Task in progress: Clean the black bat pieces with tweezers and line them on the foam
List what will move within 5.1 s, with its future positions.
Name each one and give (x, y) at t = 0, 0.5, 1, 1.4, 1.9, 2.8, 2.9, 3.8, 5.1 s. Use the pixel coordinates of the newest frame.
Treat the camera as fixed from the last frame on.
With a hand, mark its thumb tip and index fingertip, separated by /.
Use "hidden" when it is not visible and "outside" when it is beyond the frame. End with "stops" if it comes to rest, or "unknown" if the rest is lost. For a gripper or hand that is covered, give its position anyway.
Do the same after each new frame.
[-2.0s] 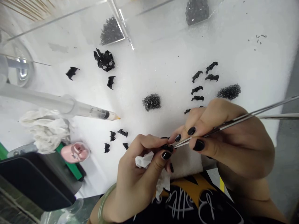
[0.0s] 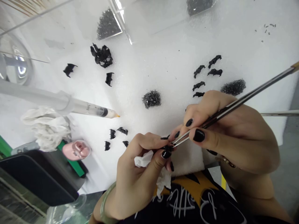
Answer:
metal tweezers with yellow end: (238, 103) (239, 104) (258, 96) hidden (205, 165) (255, 45) outside (281, 96) outside
crumpled white tissue: (156, 171) (156, 172) (159, 176) (164, 177) (169, 180) hidden hidden outside (170, 191)
black bat piece: (168, 147) (168, 148) (170, 149) (166, 135) (171, 138) (184, 83) stops
black bat piece: (107, 146) (107, 146) (107, 146) (107, 146) (107, 146) (107, 146) (100, 158) hidden (201, 197)
left hand: (164, 150)/(165, 146) (165, 150)/(165, 148) (165, 149)/(166, 148) (167, 144)/(169, 130) (179, 155)/(178, 130) (112, 136)/(103, 130) (113, 131)/(106, 126) (205, 204)/(210, 196) (183, 163)/(189, 162)
right hand: (190, 133)/(198, 134) (188, 134)/(197, 132) (196, 130)/(201, 129) unknown

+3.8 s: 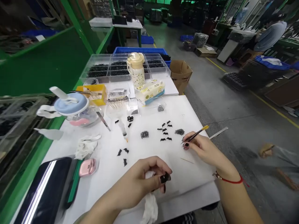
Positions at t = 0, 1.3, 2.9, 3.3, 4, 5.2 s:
metal tweezers with yellow end: (195, 134) (208, 131) (205, 129) (204, 131) (205, 133) (204, 135)
crumpled white tissue: (150, 205) (149, 195) (149, 193) stops
black bat piece: (167, 177) (162, 170) (158, 165) (161, 168) stops
left hand: (166, 180)/(170, 178) (159, 171)/(163, 172) (164, 167)/(162, 165) (162, 166)/(160, 170) stops
right hand: (185, 140)/(183, 140) (188, 133)/(190, 133) (190, 130)/(190, 129) (188, 131)/(189, 131) (187, 134)/(188, 134) (186, 135)/(187, 137)

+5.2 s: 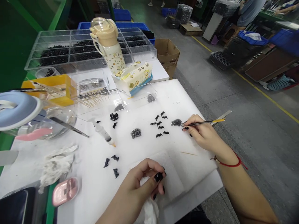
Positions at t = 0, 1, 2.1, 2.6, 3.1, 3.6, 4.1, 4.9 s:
metal tweezers with yellow end: (203, 123) (203, 120) (192, 149) (191, 155) (189, 150) (188, 146) (187, 141) (181, 139)
crumpled white tissue: (149, 207) (149, 208) (151, 201) (152, 196) (152, 197) (152, 198) (152, 198) (150, 206)
black bat piece: (161, 175) (161, 175) (153, 167) (153, 167) (153, 168) (154, 168) (154, 169) (157, 168)
left hand: (163, 171)/(162, 174) (161, 173)/(162, 175) (158, 166)/(152, 169) (156, 168)/(151, 169) (155, 169)/(152, 169) (155, 170)/(153, 170) (156, 169)/(152, 171) (157, 167)/(154, 171)
right hand: (184, 125)/(185, 126) (184, 124)/(184, 126) (170, 161)/(171, 154) (168, 167)/(169, 162) (169, 164)/(170, 157) (169, 160)/(167, 154) (167, 157)/(167, 151) (167, 151)/(169, 149)

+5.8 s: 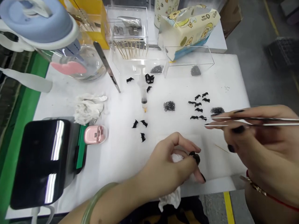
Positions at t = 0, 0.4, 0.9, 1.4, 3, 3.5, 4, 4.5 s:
metal tweezers with yellow end: (220, 119) (209, 114) (199, 117) (198, 110) (194, 113) (195, 112) (196, 117) (200, 117)
crumpled white tissue: (171, 194) (182, 164) (191, 169) hidden hidden hidden hidden hidden
black bat piece: (193, 154) (196, 158) (205, 158) (202, 157) hidden (199, 156) (203, 158) (206, 160)
left hand: (197, 159)/(191, 154) (199, 172)/(195, 158) (199, 168)/(199, 160) (198, 167)/(200, 158) unknown

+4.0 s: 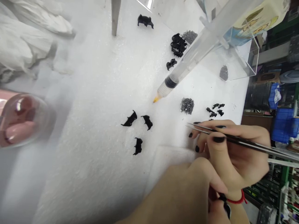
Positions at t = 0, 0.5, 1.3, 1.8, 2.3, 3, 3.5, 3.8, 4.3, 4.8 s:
metal tweezers with yellow end: (241, 141) (245, 143) (238, 142) (270, 165) outside outside outside outside outside outside
black bat piece: (223, 198) (223, 198) (224, 200) (214, 185) (201, 180) (192, 176) (192, 174) (191, 174) (193, 177) (193, 177)
right hand: (209, 135)/(223, 132) (212, 137)/(226, 134) (208, 142)/(220, 138) unknown

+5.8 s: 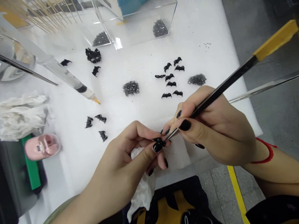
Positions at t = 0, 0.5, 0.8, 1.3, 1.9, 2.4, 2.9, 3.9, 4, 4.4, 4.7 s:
metal tweezers with yellow end: (223, 88) (231, 86) hidden (190, 153) (165, 42) (192, 43) (178, 84) (176, 102) (177, 80) (201, 81) (208, 89)
crumpled white tissue: (143, 187) (141, 191) (136, 195) (139, 195) hidden hidden (115, 214) (120, 203) (120, 202) (123, 197) (128, 189)
black bat piece: (160, 142) (160, 140) (160, 138) (165, 142) (161, 57) (157, 55) stops
black bat piece: (89, 122) (89, 122) (89, 122) (89, 122) (89, 122) (122, 155) (155, 188) (151, 152) (149, 148) (138, 136) (142, 130)
left hand: (160, 139)/(158, 144) (162, 138)/(157, 143) (159, 138)/(157, 141) (161, 143)/(170, 128) (89, 119)/(94, 117) (99, 120)/(101, 122) (166, 187)/(175, 168) (160, 157)/(160, 151) (161, 150)/(158, 147) (155, 135)/(151, 135) (156, 134)/(157, 133)
right hand: (179, 125)/(183, 119) (192, 113)/(200, 112) unknown

